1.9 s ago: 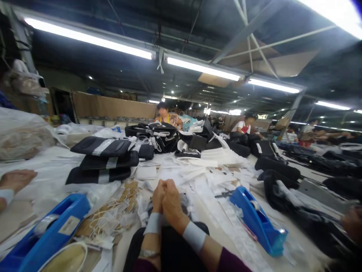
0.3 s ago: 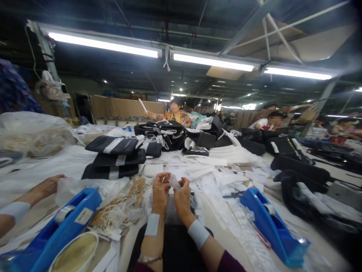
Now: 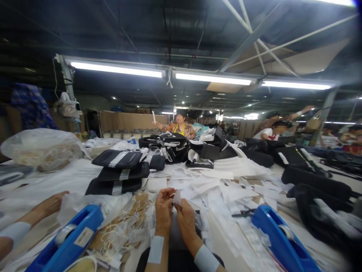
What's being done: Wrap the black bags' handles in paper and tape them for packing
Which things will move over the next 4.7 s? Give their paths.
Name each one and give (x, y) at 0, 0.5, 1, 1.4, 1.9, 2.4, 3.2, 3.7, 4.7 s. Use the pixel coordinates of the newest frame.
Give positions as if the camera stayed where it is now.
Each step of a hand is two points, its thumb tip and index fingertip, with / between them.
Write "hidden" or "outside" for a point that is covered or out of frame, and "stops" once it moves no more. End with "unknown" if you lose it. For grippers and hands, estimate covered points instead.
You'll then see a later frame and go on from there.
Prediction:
black bag with wrapped handles: (177, 261) (177, 261) outside outside outside outside outside outside outside
translucent white paper strip: (176, 199) (170, 209) (175, 203) (174, 205) (176, 211) (188, 232) (194, 253) (196, 257) (197, 265)
left hand: (172, 201)/(171, 192) (160, 214)/(158, 205) (162, 257)/(150, 230) (176, 255)/(161, 233) (194, 243)/(191, 230) (190, 246)/(191, 235) (187, 244)/(188, 231) (185, 247)/(194, 234) outside/(205, 263)
right hand: (178, 204)/(175, 207) (177, 207)/(175, 211) (175, 208)/(175, 211) (176, 209)/(176, 212) (176, 211)/(176, 216) (189, 234)/(182, 234) (199, 265)/(190, 266) outside outside

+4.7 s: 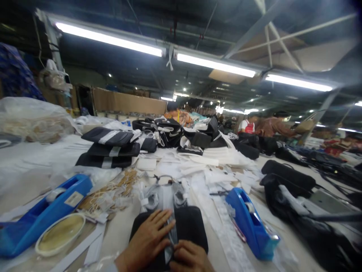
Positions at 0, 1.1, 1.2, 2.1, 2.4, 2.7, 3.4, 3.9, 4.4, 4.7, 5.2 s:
translucent white paper strip: (169, 223) outside outside (171, 234) (170, 230) (171, 233) (172, 237) (173, 241) (172, 242) (173, 242) (170, 235)
left hand: (168, 240)/(177, 222) (174, 246)/(180, 225) (174, 247)/(179, 225) (170, 246)/(177, 229) (168, 245)/(177, 226) (162, 236)/(170, 217) (172, 235)/(174, 221) (175, 227)/(174, 210) (175, 226)/(174, 210) (176, 225)/(174, 211) (175, 226)/(172, 206)
right hand: outside/(171, 271) outside outside (175, 209)/(169, 213) (173, 201)/(168, 206) (171, 196)/(169, 201) (169, 200)/(169, 204) (168, 196)/(170, 198) (169, 194)/(166, 197) (169, 198)/(166, 201) (170, 193)/(166, 195)

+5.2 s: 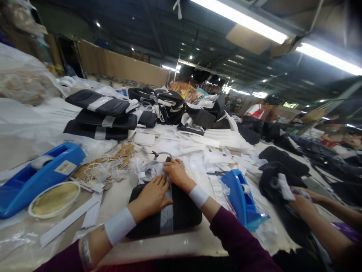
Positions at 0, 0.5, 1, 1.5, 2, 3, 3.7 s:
small piece of clear tape: hidden hidden (270, 205) (268, 228) (174, 163) (157, 160) hidden
left hand: (172, 202)/(170, 184) (170, 196)/(170, 182) (169, 194)/(168, 182) unknown
right hand: (168, 172)/(164, 173) (284, 208)/(277, 203) (274, 207)/(272, 203) (275, 236)/(279, 244) (179, 172)/(181, 177) (164, 167)/(161, 163) (171, 170)/(165, 166)

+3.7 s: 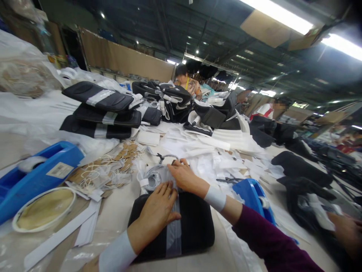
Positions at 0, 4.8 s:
right hand: (177, 175)/(169, 170) (206, 202)/(204, 203)

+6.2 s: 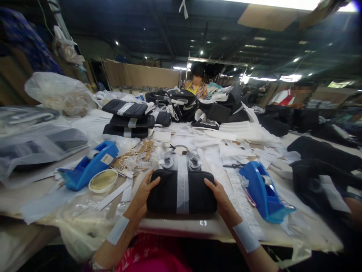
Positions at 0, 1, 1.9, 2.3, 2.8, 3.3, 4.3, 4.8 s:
black bag with wrapped handles: (182, 190) (185, 196) (183, 191) (188, 193) (186, 187) (189, 186) hidden hidden
translucent white paper strip: (183, 187) (189, 191) (180, 191) (183, 191) (181, 185) (183, 183) hidden hidden
left hand: (161, 178)/(155, 168) (161, 192)/(149, 171) (180, 172)/(191, 161) (197, 166)/(207, 170) (205, 175)/(206, 178) (211, 174)/(204, 178) unknown
right hand: (205, 180)/(202, 177) (210, 184)/(207, 180) (204, 193)/(206, 181) (208, 202)/(212, 186) (200, 196)/(202, 183) (203, 203)/(205, 188) unknown

